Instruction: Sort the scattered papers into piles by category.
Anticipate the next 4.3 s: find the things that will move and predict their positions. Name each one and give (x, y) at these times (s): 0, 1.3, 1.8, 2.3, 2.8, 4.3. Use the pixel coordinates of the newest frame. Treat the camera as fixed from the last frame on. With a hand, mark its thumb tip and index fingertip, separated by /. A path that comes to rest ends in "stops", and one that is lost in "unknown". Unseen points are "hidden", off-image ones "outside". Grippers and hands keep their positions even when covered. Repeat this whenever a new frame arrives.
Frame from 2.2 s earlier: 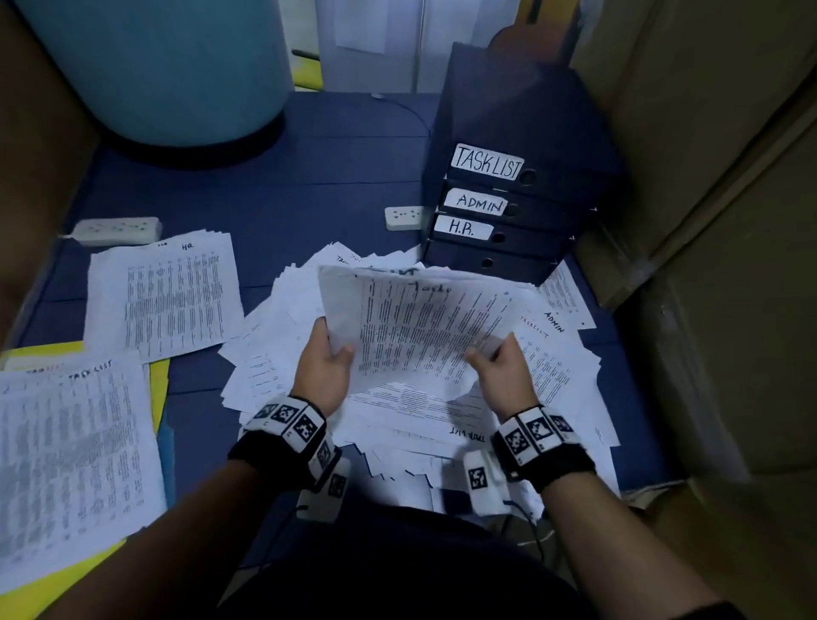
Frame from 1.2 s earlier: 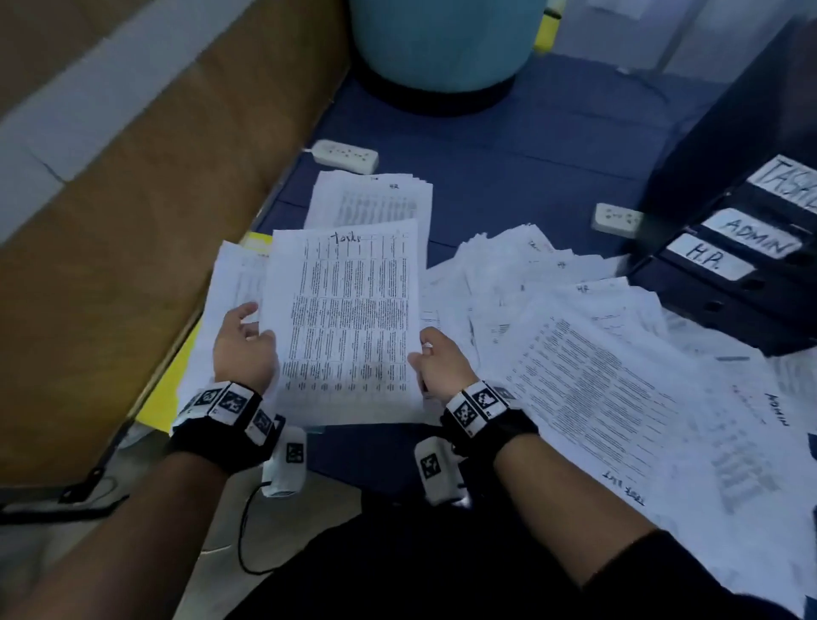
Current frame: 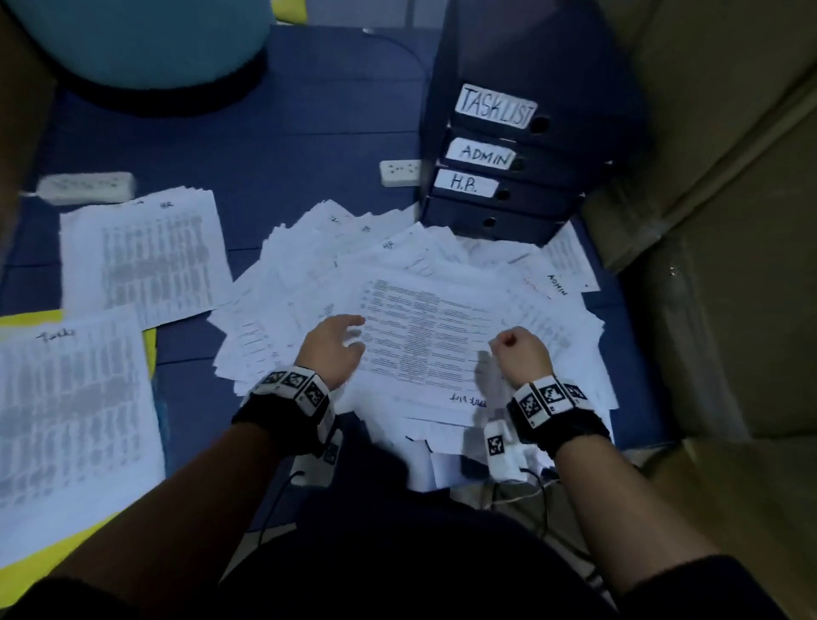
paper bundle marked "Task List" along the side: (421, 343) (416, 287) (406, 270) (364, 270) (401, 267) (415, 253)
left hand: (358, 342)/(364, 319) (354, 270)/(357, 262) (324, 280)/(334, 260) (298, 271)/(307, 247) (323, 265)/(323, 252) (336, 253)/(330, 246)
right hand: (494, 343)/(493, 346) (494, 261)/(506, 249) (468, 278)/(465, 284) (574, 259)/(566, 272) (470, 284)/(462, 288) (477, 274)/(478, 246)

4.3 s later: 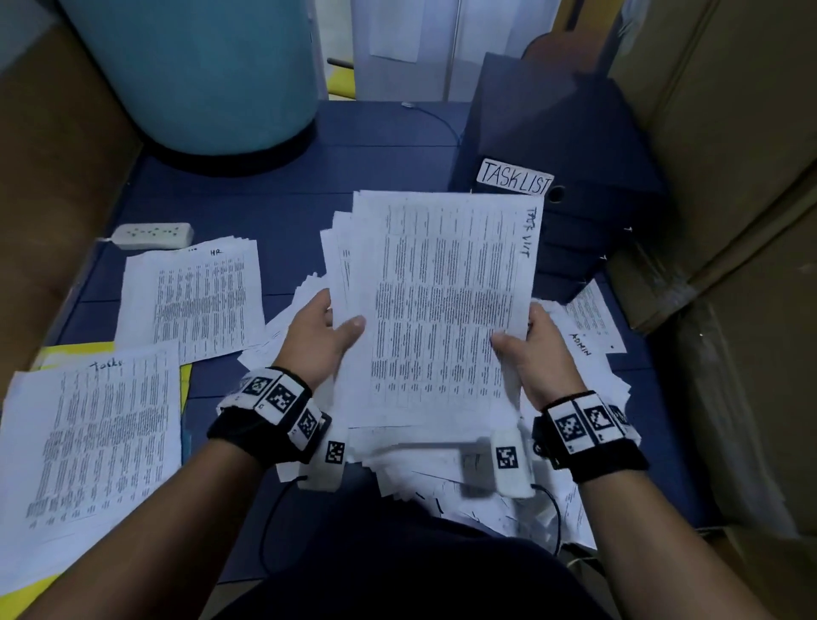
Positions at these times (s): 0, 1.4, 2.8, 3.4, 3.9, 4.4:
paper bundle marked "Task List" along the side: (437, 309) (197, 409) (89, 442) stops
hole-punched "Task List" sheet: hidden (434, 389) (434, 389) (453, 375) (371, 343) (150, 419)
left hand: (360, 308)/(356, 300) (47, 486)/(36, 459) (390, 408)/(383, 381) (376, 383)/(366, 336) (304, 351)/(307, 347) (55, 477)/(11, 450)
right hand: (495, 334)/(497, 307) (237, 438)/(239, 438) (511, 413)/(530, 404) (550, 359)/(541, 358) (440, 347)/(446, 333) (205, 415)/(203, 407)

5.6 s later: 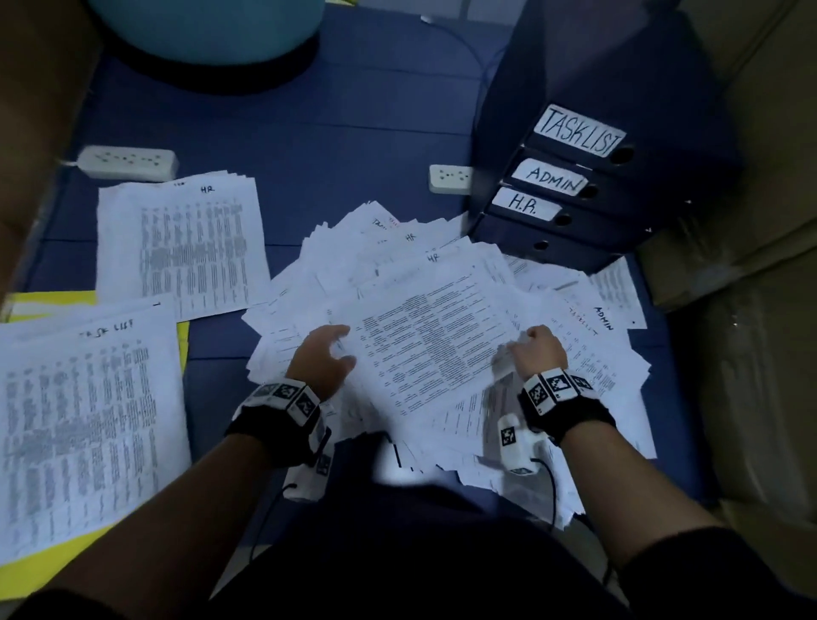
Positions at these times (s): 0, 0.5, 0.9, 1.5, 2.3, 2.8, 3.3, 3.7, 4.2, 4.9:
printed table sheet: (428, 343) (430, 345) (424, 375) (324, 368) (318, 286) (345, 324) (348, 306) hidden hidden hidden
thin bundle of HR sheets: (431, 261) (431, 261) (441, 303) (453, 358) (421, 327) (474, 296) (447, 309) (342, 321) (120, 318) (140, 348)
stack of HR papers: (183, 247) (183, 247) (183, 247) (183, 247) (183, 247) (183, 247) (183, 247) (183, 247) (183, 247) (174, 232)
left hand: (349, 359)/(347, 329) (350, 365)/(335, 327) (362, 340)/(373, 326) (260, 365)/(258, 363) (318, 340)/(309, 294) (317, 328)/(316, 309) (342, 323)/(321, 301) (292, 353)/(273, 335) (32, 351)/outside (38, 377)/(28, 361)
right hand: (511, 345)/(525, 336) (515, 347)/(513, 346) (508, 326)/(509, 328) (503, 391)/(521, 379) (499, 349)/(489, 346) (536, 334)/(543, 336) (524, 328)/(535, 330) (424, 313)/(447, 315) (243, 268)/(256, 265) (220, 241)/(234, 245)

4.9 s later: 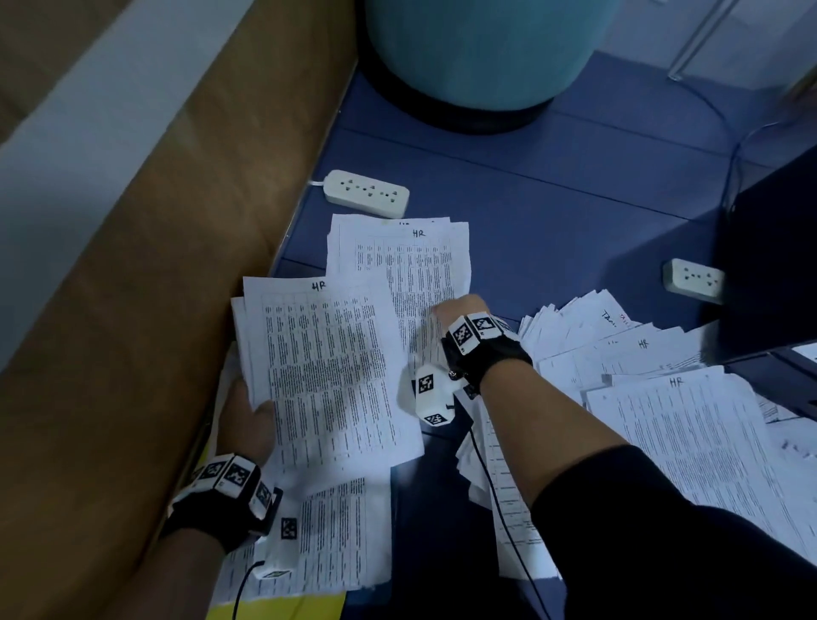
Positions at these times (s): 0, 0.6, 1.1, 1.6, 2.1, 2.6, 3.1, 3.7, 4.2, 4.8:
thin bundle of HR sheets: (329, 377) (330, 326) (294, 188) hidden hidden hidden hidden hidden hidden hidden
stack of HR papers: (406, 281) (510, 227) (410, 231) (438, 267) (434, 233) (430, 286) stops
thick loose bundle of HR sheets: (702, 454) (702, 454) (702, 454) (702, 454) (702, 454) (702, 454) (702, 454) (702, 454) (678, 477) (658, 487)
left hand: (263, 403)/(253, 380) (274, 351)/(267, 329) (342, 284)/(326, 249) (361, 268)/(359, 258) (358, 261)/(346, 238) (351, 314)/(349, 278) (448, 365)/(462, 339) (645, 512)/(640, 471) (685, 546)/(637, 474) (608, 499)/(614, 486)
right hand: (447, 302)/(451, 303) (578, 265)/(573, 247) (489, 285)/(498, 272) (487, 282)/(492, 257) (486, 289)/(487, 269) (473, 301)/(486, 307) (564, 383)/(567, 390) (766, 546)/(790, 532) (740, 552)/(771, 529) (766, 582)/(777, 579)

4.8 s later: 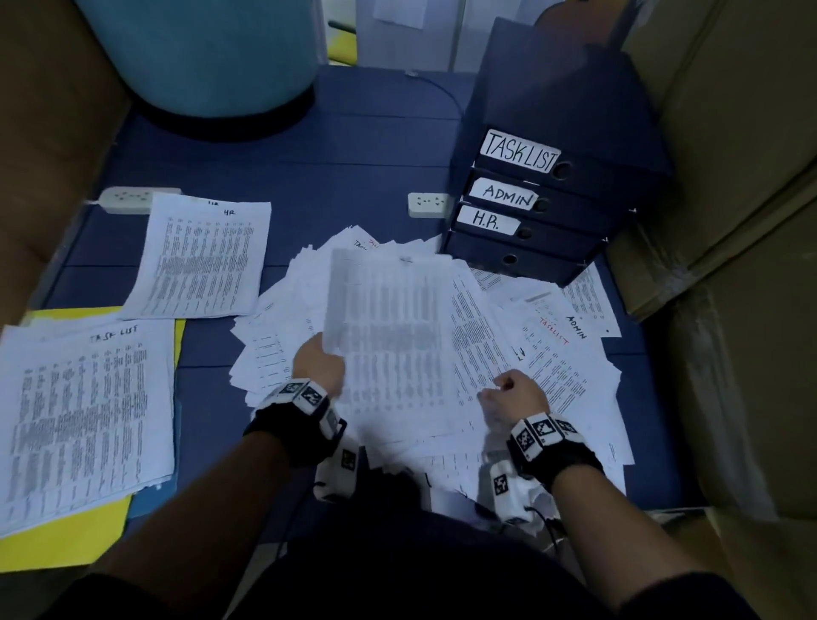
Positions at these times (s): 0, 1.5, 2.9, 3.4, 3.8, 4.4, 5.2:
thick loose bundle of HR sheets: (389, 345) (380, 352) (477, 256) (417, 276) (418, 287) (451, 263) (408, 286)
sheet marked "Admin" in red: hidden hidden (367, 302) (299, 312) (293, 307) (267, 297) (307, 296)
single HR sheet: hidden hidden (304, 303) (280, 203) (283, 201) (250, 208) (296, 216)
left hand: (332, 357)/(341, 349) (301, 335)/(297, 345) (247, 333)/(272, 263) (300, 284)/(313, 291) (297, 288)/(311, 280) (272, 286)/(285, 279) (324, 299)/(298, 277)
right hand: (487, 391)/(497, 388) (449, 375)/(441, 382) (555, 302)/(556, 300) (494, 319)/(492, 317) (491, 311)/(481, 303) (532, 305)/(529, 294) (478, 303)/(470, 296)

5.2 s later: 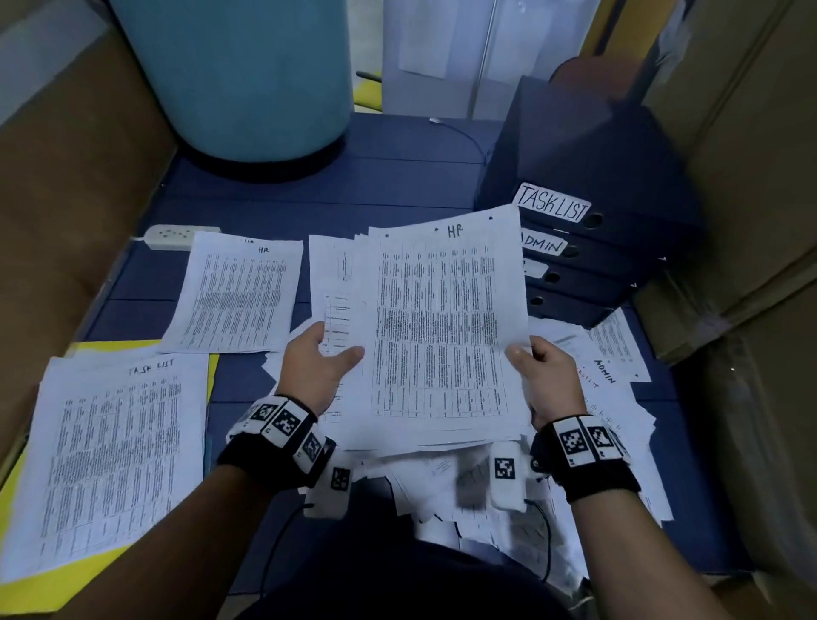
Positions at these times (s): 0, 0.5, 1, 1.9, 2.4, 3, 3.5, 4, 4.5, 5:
thick loose bundle of HR sheets: (440, 330) (428, 302) (449, 309) (446, 320) (449, 341) (434, 370) (522, 320) (437, 397) (520, 467) (485, 380)
sheet marked "Admin" in red: (342, 339) (309, 308) (323, 311) (333, 326) (347, 351) (355, 321) (361, 295) (384, 262) (404, 410) hidden
single HR sheet: (336, 262) (297, 230) (311, 223) (318, 228) (354, 235) (344, 219) (335, 206) (348, 186) (293, 302) (305, 318)
left hand: (360, 342)/(334, 320) (337, 325)/(329, 303) (346, 326)/(341, 302) (337, 313)/(345, 306) (378, 311)/(358, 296) (372, 340)/(379, 335) (294, 289)/(308, 281) (308, 278)/(325, 273) (266, 313)/(271, 313) (291, 328)/(315, 313)
right hand: (510, 350)/(503, 343) (617, 343)/(613, 342) (527, 344)/(515, 338) (520, 338)/(520, 339) (517, 344)/(515, 327) (512, 314)/(515, 311) (615, 304)/(607, 300) (508, 326)/(498, 328) (495, 378)/(501, 380) (535, 298)/(531, 303)

